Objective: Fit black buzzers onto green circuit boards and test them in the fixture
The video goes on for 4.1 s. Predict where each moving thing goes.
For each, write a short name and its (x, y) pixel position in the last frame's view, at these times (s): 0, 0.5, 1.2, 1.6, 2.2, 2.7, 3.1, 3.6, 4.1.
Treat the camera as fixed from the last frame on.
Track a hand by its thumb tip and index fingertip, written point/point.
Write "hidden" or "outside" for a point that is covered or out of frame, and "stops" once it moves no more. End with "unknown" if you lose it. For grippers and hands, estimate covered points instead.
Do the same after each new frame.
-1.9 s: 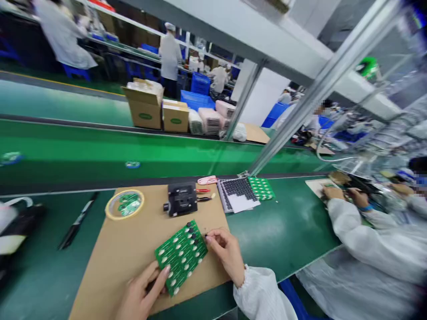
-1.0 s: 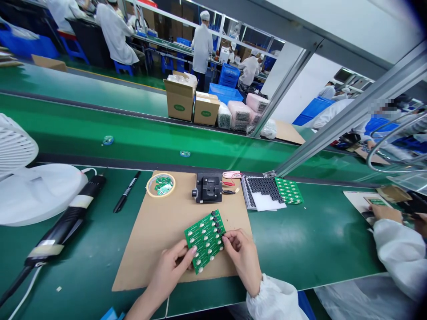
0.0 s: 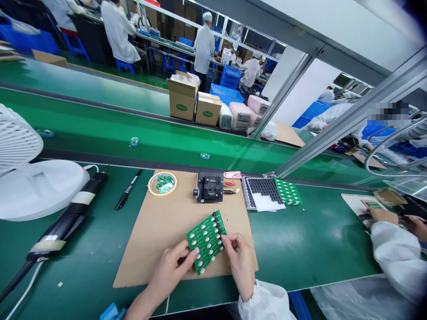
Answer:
blue oval display module: (205, 156) (205, 156) (232, 153) (217, 190) (216, 183) (217, 178) (215, 175) (222, 154) hidden
blue oval display module: (134, 141) (134, 141) (134, 141) (134, 141) (134, 141) (134, 141) (134, 141) (134, 141) (205, 150)
left hand: (198, 250)/(200, 253) (201, 239)/(204, 242) (197, 238)/(197, 223) (194, 235)/(194, 219) (210, 198)/(208, 177) (211, 197)/(209, 177) (210, 195)/(208, 176) (208, 198)/(208, 176) (207, 200)/(208, 177)
right hand: (225, 235)/(223, 243) (234, 191)/(233, 194) (220, 158)/(219, 155) (208, 196)/(211, 195) (209, 193)/(211, 179) (209, 193)/(215, 173) (208, 192)/(215, 172) (224, 160)/(222, 155) (212, 157)/(212, 150)

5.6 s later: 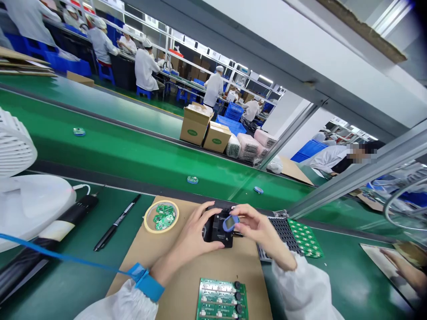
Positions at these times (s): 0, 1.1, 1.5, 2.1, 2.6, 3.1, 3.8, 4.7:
blue oval display module: (230, 223) (230, 226) (231, 224) (242, 223) (236, 224) (242, 187) hidden (289, 201)
blue oval display module: (192, 180) (192, 180) (192, 180) (192, 180) (192, 180) (192, 180) (192, 180) (227, 229)
left hand: (218, 245)/(222, 213) (219, 242)/(221, 213) (219, 241)/(221, 213) (221, 236)/(222, 211) (220, 236)/(222, 212) (217, 241)/(222, 213) stops
right hand: (237, 224)/(232, 216) (223, 237)/(231, 214) (220, 234)/(231, 210) (221, 231)/(230, 208) (221, 229)/(222, 210) (233, 191)/(235, 187) (252, 189)/(253, 191) (223, 237)/(225, 218)

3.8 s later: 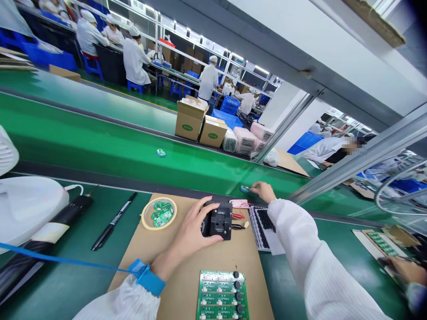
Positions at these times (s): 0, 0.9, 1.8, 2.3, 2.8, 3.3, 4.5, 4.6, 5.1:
blue oval display module: (245, 188) (225, 222) (229, 218) (234, 217) (236, 190) hidden (247, 190) stops
blue oval display module: (161, 153) (161, 153) (161, 153) (161, 153) (161, 153) (161, 153) (209, 224) (211, 219) (214, 219)
right hand: (248, 183)/(250, 185) (221, 231)/(223, 213) (218, 224)/(228, 204) (221, 221)/(226, 204) (233, 195)/(230, 189) unknown

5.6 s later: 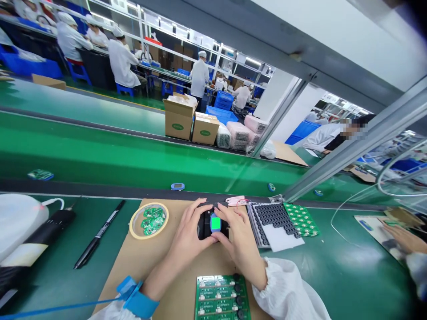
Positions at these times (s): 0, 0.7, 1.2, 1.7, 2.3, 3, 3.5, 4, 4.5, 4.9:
blue oval display module: (216, 223) (223, 223) (228, 179) (276, 181) stops
blue oval display module: (177, 187) (177, 187) (177, 187) (214, 187) (211, 227) (206, 226) (215, 222) (226, 219) (223, 221) (229, 190)
right hand: (213, 230)/(218, 205) (214, 229)/(214, 207) (227, 185)/(229, 184) (210, 189)/(214, 186) (218, 224)/(225, 223) (215, 235)/(212, 216) (211, 230)/(218, 205) (216, 225)/(218, 208) (213, 229)/(216, 211) (229, 192)/(227, 180)

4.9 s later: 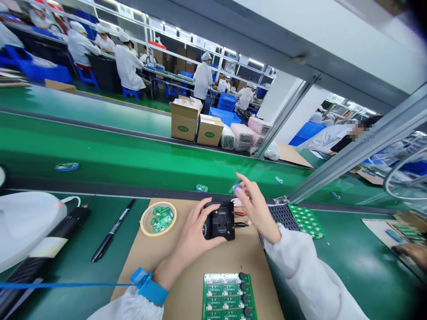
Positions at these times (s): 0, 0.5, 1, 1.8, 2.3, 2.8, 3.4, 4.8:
blue oval display module: (237, 189) (214, 172) stops
blue oval display module: (202, 188) (211, 189) (226, 181) (223, 240) (222, 224) (221, 224) (225, 220) (232, 190)
right hand: (235, 191)/(233, 180) (216, 187)/(220, 188) (225, 180)/(228, 185) (226, 238)/(228, 236) (235, 228)/(223, 225) (223, 232)/(220, 218) (220, 230)/(224, 205) (228, 193)/(225, 187)

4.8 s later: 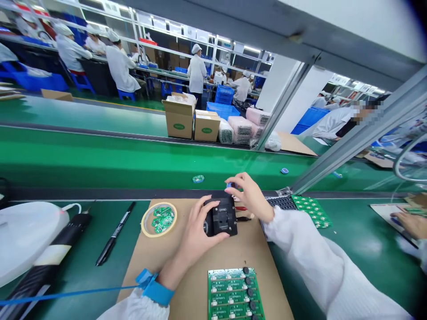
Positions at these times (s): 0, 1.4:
blue oval display module: (230, 186) (246, 178)
blue oval display module: (198, 179) (225, 220)
right hand: (227, 189)/(224, 184) (222, 228)/(223, 227)

